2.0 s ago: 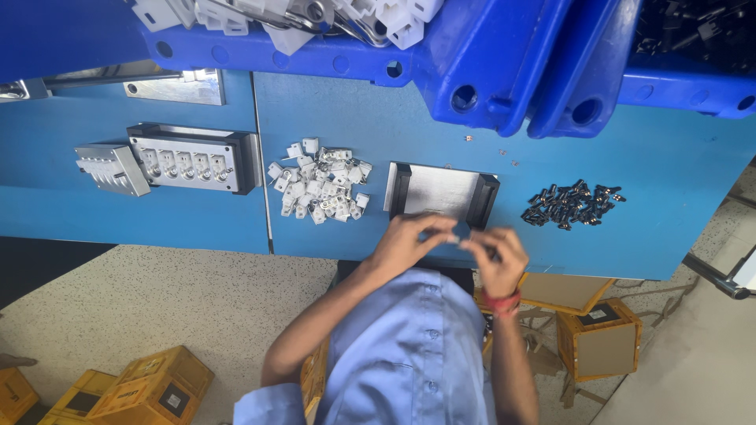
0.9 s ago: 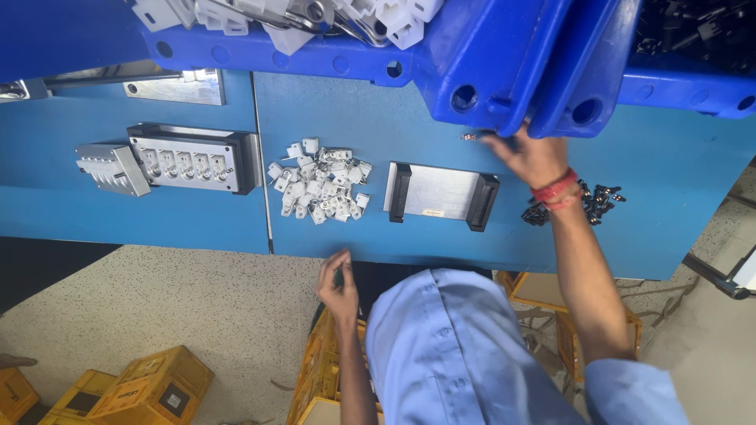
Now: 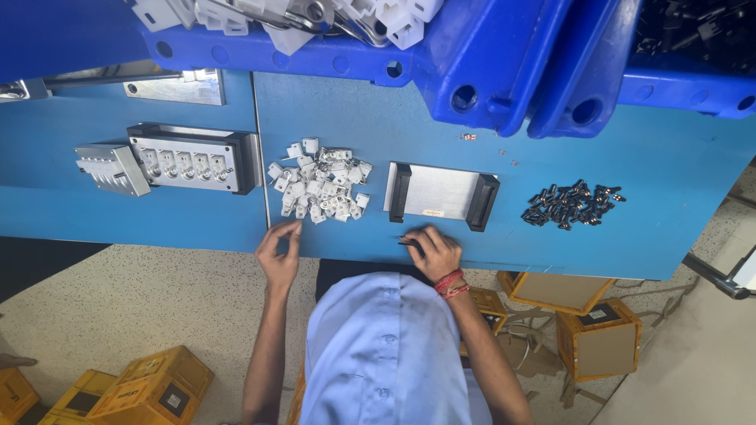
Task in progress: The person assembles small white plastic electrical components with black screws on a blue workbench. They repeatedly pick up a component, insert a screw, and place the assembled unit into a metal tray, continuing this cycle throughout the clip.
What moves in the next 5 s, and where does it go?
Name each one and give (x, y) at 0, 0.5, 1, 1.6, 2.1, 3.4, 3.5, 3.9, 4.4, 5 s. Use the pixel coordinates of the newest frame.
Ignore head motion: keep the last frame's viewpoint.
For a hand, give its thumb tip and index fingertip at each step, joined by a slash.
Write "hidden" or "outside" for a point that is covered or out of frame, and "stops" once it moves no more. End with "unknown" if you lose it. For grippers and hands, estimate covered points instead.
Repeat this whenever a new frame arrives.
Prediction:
five-slot metal tray: hidden hidden hidden (173, 219) (173, 220) (447, 204) stops
black tweezers: (408, 242) (408, 243) (408, 253) (409, 254) (408, 250) hidden hidden hidden hidden (469, 286)
white plastic component: hidden hidden hidden hidden hidden hidden hidden hidden (370, 216) (441, 268)
left hand: (297, 229)/(297, 225) (298, 213)/(271, 200) (300, 188)/(278, 160) (316, 201)/(302, 171) (191, 239)/(182, 199) (413, 178)/(400, 141) (378, 157)/(362, 126) (389, 201)/(379, 172) (382, 222)/(378, 197) (441, 271)/(449, 252)
right hand: (408, 240)/(411, 237) (405, 240)/(411, 238) (405, 243)/(412, 238) (405, 240)/(412, 238) (403, 234)/(414, 235) (590, 240)/(587, 232) (588, 231)/(582, 225) (531, 234)/(527, 224) (488, 247)/(497, 235) (459, 298)/(463, 278)

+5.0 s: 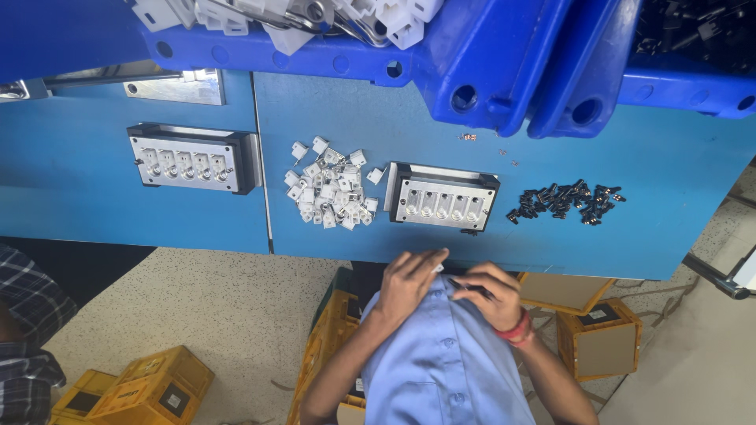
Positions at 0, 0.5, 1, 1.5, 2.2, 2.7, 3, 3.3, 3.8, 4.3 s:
black tweezers: (465, 286) (457, 285) (448, 285) hidden hidden hidden hidden hidden (435, 281) hidden
white plastic component: (437, 268) (421, 267) (420, 263) (476, 210) stops
white plastic component: (374, 176) (374, 176) (374, 176) (376, 177) (400, 258) (421, 270) (433, 277) (426, 272) (417, 274) (453, 231)
left hand: (437, 270)/(445, 251) (424, 271)/(432, 251) (425, 276)/(434, 250) (378, 191)/(371, 170) (407, 280)/(405, 243) (421, 285)/(432, 256) (428, 286)/(441, 265) (428, 276)/(435, 256) (423, 284)/(432, 262) (376, 224)/(377, 208)
right hand: (455, 297)/(459, 278) (457, 295)/(449, 290) (446, 307)/(440, 305) (466, 221)/(482, 202) (459, 251)/(461, 242) (419, 283)/(433, 267) (430, 286)/(444, 275) (455, 269)/(449, 258) (432, 313)/(430, 301) (443, 241)/(457, 223)

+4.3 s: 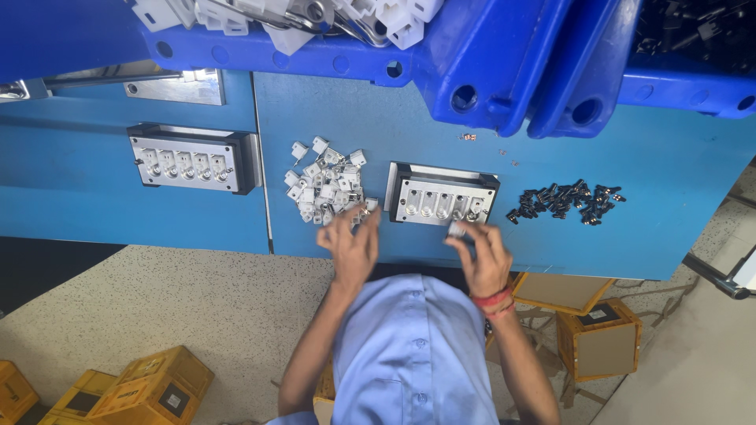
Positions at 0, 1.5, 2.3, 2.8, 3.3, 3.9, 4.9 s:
white plastic component: (456, 230) (460, 206) stops
white plastic component: (370, 205) (412, 262) (448, 254) (445, 205) stops
white plastic component: hidden (363, 222) (363, 222) (364, 223) (411, 268) (430, 274) (414, 256)
left hand: (378, 223)/(379, 207) (414, 268)/(421, 248) (400, 267)/(403, 238) (375, 239)/(378, 224) (420, 273)/(421, 260) (430, 278)/(435, 259) (411, 264)/(418, 243)
right hand: (445, 240)/(459, 222) (441, 288)/(436, 282) (438, 270)/(451, 245) (484, 226)/(495, 213) (505, 221)/(522, 221) (434, 274)/(440, 266) (437, 313)/(436, 304)

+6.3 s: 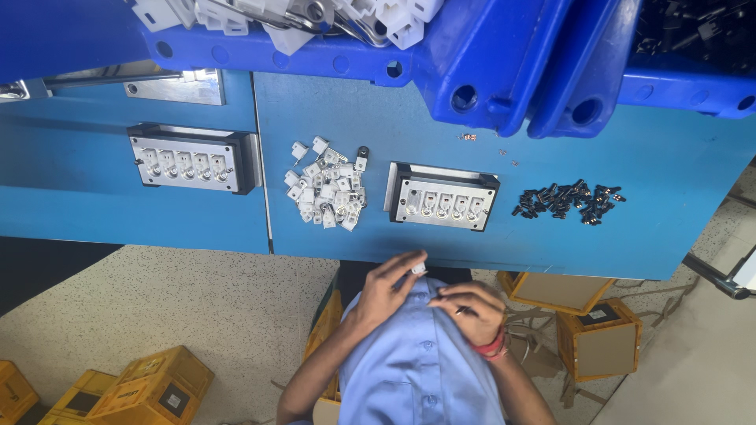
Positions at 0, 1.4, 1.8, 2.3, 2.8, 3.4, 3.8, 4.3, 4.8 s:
five-slot metal tray: (444, 203) (444, 203) (444, 203) (436, 228) (115, 184) (105, 168) stops
black tweezers: (463, 309) (446, 276) (486, 254) (528, 230) (518, 235) (522, 236) (535, 244) hidden hidden
white plastic component: (475, 208) (475, 208) (475, 208) (469, 239) hidden hidden hidden hidden hidden
white plastic component: (459, 205) (459, 205) (459, 205) (452, 235) hidden hidden hidden hidden hidden
white plastic component: (444, 204) (444, 204) (444, 204) (437, 232) hidden hidden hidden hidden hidden
white plastic component: (429, 202) (429, 202) (429, 202) (420, 227) hidden hidden hidden hidden hidden
white plastic component: (418, 268) (414, 202) (415, 201) (404, 222) hidden hidden hidden hidden hidden
left hand: (419, 276)/(425, 254) (419, 216)/(414, 194) (418, 250)/(422, 235) (423, 246)/(423, 234) (107, 193)/(105, 169) (102, 205)/(129, 185) (365, 208)/(353, 199) (703, 150)/(755, 117) (627, 257)/(625, 231)
right hand: (437, 304)/(446, 298) (442, 296)/(453, 288) (484, 265)/(486, 268) (515, 219)/(526, 209) (511, 227)/(517, 231) (509, 227)/(519, 220) (522, 234)/(534, 232) (525, 246)/(528, 232) (507, 177)/(517, 161)

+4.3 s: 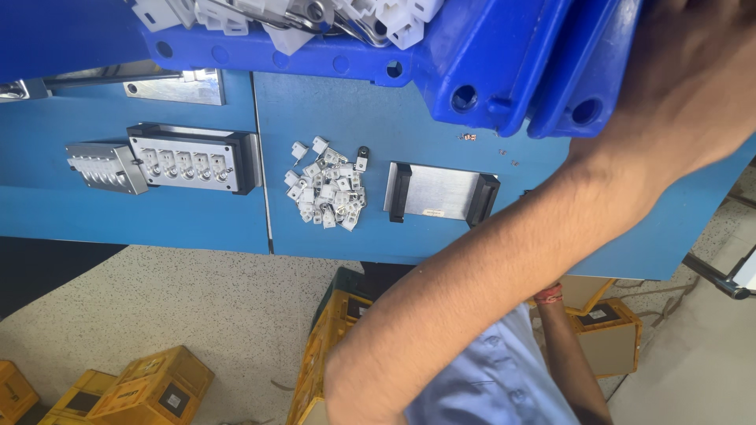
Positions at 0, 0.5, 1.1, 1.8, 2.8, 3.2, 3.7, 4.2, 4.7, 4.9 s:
bunch of black screws: hidden hidden (408, 290) hidden (431, 281) (423, 281) (423, 277) hidden hidden hidden
black screw: hidden hidden hidden hidden hidden hidden (450, 284) (467, 286) (482, 234) (482, 234)
left hand: (706, 150)/outside (629, 257)/(627, 232) (406, 265)/(420, 278) (416, 265)/(428, 265) (446, 278)/(452, 281) (440, 286)/(450, 279) (444, 294)/(450, 289) (466, 299)/(474, 299) (453, 266)/(467, 259) (450, 276)/(459, 266)
right hand: (525, 247)/(528, 232) (507, 177)/(517, 162) (471, 273)/(476, 260) (417, 282)/(428, 269) (507, 172)/(515, 167) (455, 294)/(466, 286) (453, 294)/(459, 285) (476, 300)/(477, 293) (498, 237)/(507, 214) (498, 156)/(507, 136)

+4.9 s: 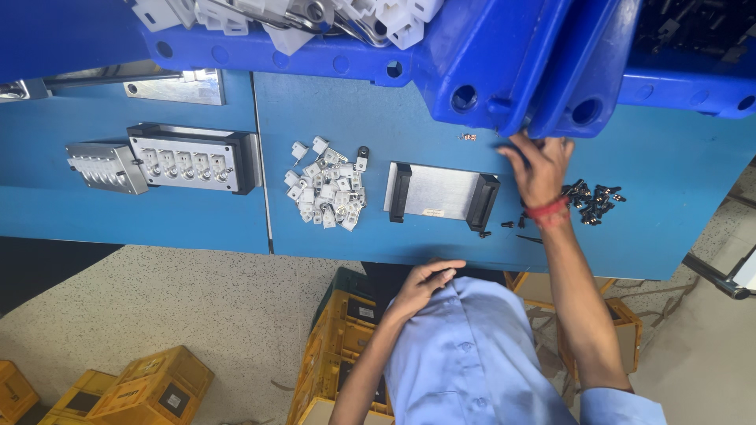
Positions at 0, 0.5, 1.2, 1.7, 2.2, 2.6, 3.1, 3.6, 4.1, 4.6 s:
bunch of black screws: hidden (413, 270) (429, 269) (418, 267) (415, 267) (420, 267) (425, 270) (425, 270) hidden hidden
black screw: hidden (440, 272) (448, 279) (463, 226) stops
black screw: hidden hidden hidden hidden hidden (442, 272) (449, 278) (458, 241) stops
left hand: (452, 276)/(460, 266) (430, 272)/(435, 268) (446, 282)/(450, 263) (430, 264)/(438, 260) (433, 270)/(439, 263) (437, 268)/(444, 271) (447, 276)/(443, 275) (436, 268)/(446, 261) (430, 274)/(439, 265) (437, 285)/(436, 280)
right hand: (499, 156)/(508, 137) (446, 285)/(453, 269) (441, 291)/(445, 270) (512, 158)/(527, 143) (463, 263)/(457, 255) (447, 279)/(450, 267) (442, 290)/(448, 264) (479, 206)/(488, 190) (473, 232)/(474, 235) (442, 286)/(447, 278)

